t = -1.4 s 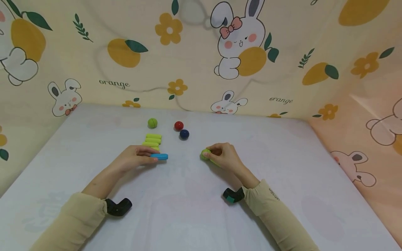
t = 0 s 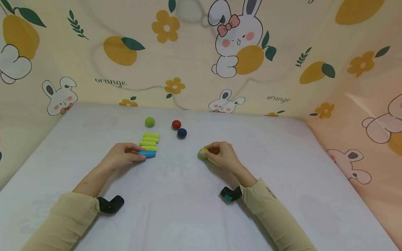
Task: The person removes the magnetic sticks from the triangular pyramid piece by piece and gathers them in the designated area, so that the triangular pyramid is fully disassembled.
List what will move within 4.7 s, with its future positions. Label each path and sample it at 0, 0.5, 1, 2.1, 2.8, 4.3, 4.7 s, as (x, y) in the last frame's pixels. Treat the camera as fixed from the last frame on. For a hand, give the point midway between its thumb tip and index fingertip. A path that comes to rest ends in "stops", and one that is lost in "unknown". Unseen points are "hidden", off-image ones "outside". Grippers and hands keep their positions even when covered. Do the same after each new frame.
green magnetic ball: (203, 153) (204, 154) (204, 154) (204, 154) (204, 153) (189, 155) (189, 155)
yellow-green magnetic stick: (212, 161) (212, 161) (212, 162) (214, 159) (215, 159) (201, 158) (201, 158)
left hand: (149, 154) (146, 154) (146, 150) (172, 147) (178, 150) (194, 156) (194, 156)
right hand: (207, 151) (207, 151) (207, 152) (213, 154) (217, 159) (204, 158) (204, 158)

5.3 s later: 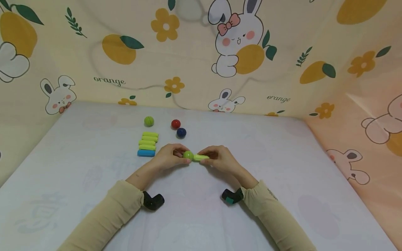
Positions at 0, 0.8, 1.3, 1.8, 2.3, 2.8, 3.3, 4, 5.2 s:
green magnetic ball: (188, 155) (189, 157) (188, 155) (188, 153) (185, 143) stops
yellow-green magnetic stick: (201, 158) (202, 158) (211, 159) stops
left hand: (193, 156) (194, 157) (193, 156) (192, 153) (189, 142) (187, 139) (187, 140) (186, 140) (183, 148)
right hand: (203, 158) (205, 158) (213, 159) stops

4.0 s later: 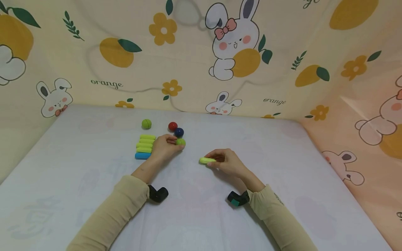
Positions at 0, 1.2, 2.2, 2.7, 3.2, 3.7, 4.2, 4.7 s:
yellow-green magnetic stick: (208, 161) (208, 161) (194, 162) (191, 162) stops
left hand: (184, 143) (181, 150) (178, 157) (179, 158) (179, 158) (179, 159) (184, 160) (189, 161)
right hand: (210, 161) (210, 161) (196, 162) (193, 162) (192, 163) (195, 162) (200, 161) (205, 160)

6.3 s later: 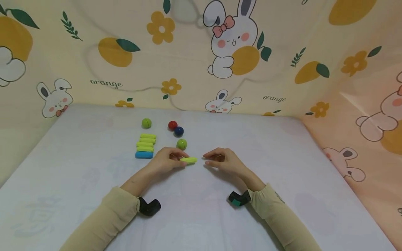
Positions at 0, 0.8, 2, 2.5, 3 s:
yellow-green magnetic stick: (188, 160) (176, 155) (152, 156) (144, 157) (143, 158)
left hand: (190, 160) (177, 156) (155, 156) (147, 157) (145, 158)

